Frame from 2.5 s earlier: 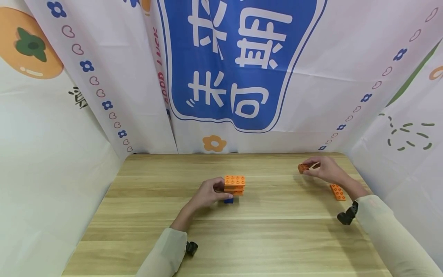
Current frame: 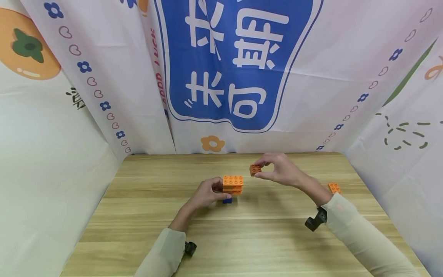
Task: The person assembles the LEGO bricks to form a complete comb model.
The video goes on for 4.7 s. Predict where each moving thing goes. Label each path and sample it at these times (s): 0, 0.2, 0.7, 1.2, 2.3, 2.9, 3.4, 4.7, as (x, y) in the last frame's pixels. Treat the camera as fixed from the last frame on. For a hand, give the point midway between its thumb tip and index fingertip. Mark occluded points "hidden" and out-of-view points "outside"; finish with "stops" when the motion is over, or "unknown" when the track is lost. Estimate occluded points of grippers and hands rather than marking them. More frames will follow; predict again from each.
small brown square LEGO brick: (255, 169) (252, 170) (243, 171) (235, 174) (229, 176) stops
right hand: (249, 172) (246, 172) (237, 173) (228, 176) (221, 178) stops

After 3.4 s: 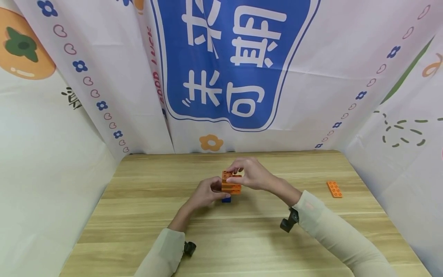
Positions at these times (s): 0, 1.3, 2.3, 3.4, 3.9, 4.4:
right hand: (220, 177) (219, 177) (225, 176) (251, 179) (262, 180) (274, 180)

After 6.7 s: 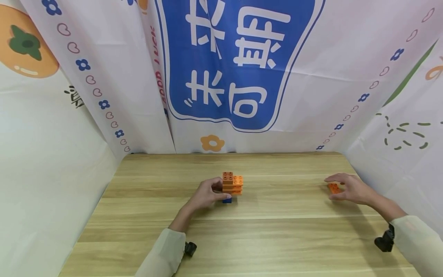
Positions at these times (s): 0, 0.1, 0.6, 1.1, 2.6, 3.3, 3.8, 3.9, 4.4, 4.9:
flat orange LEGO plate: (335, 189) (335, 189) (335, 190) (336, 190) (326, 184) (312, 181) (302, 178) (300, 178) (290, 176) (278, 174)
right hand: (320, 189) (321, 189) (323, 190) (325, 191) (317, 184) (303, 181) (293, 179) (291, 179) (280, 177) (268, 175)

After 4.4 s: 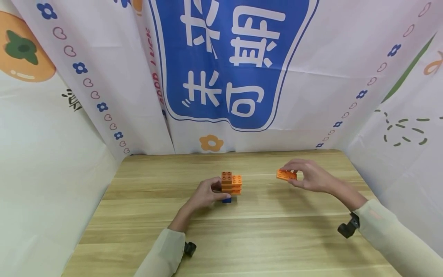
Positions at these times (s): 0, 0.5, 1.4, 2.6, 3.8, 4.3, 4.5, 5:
flat orange LEGO plate: (287, 175) (275, 174) (253, 172) (235, 174) stops
right hand: (279, 176) (267, 174) (245, 173) (226, 176) (221, 175) stops

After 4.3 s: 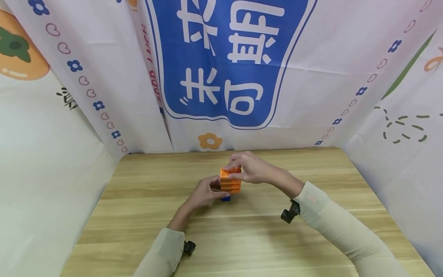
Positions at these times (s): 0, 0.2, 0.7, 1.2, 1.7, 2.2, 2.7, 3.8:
orange and blue LEGO comb assembly: (229, 188) (229, 188) (229, 188) (229, 188) (229, 187) (229, 183) (230, 176) (228, 168)
small brown square LEGO brick: (225, 179) (225, 179) (225, 179) (225, 179) (225, 179) (227, 172) (228, 161) (226, 150)
flat orange LEGO plate: (230, 173) (230, 173) (230, 173) (231, 173) (231, 173) (231, 165) (232, 154) (230, 146)
left hand: (222, 190) (222, 190) (223, 188) (222, 190) (223, 188) (223, 184) (223, 176) (218, 169)
right hand: (220, 174) (220, 174) (219, 174) (221, 174) (227, 178) (229, 172) (229, 161) (227, 153)

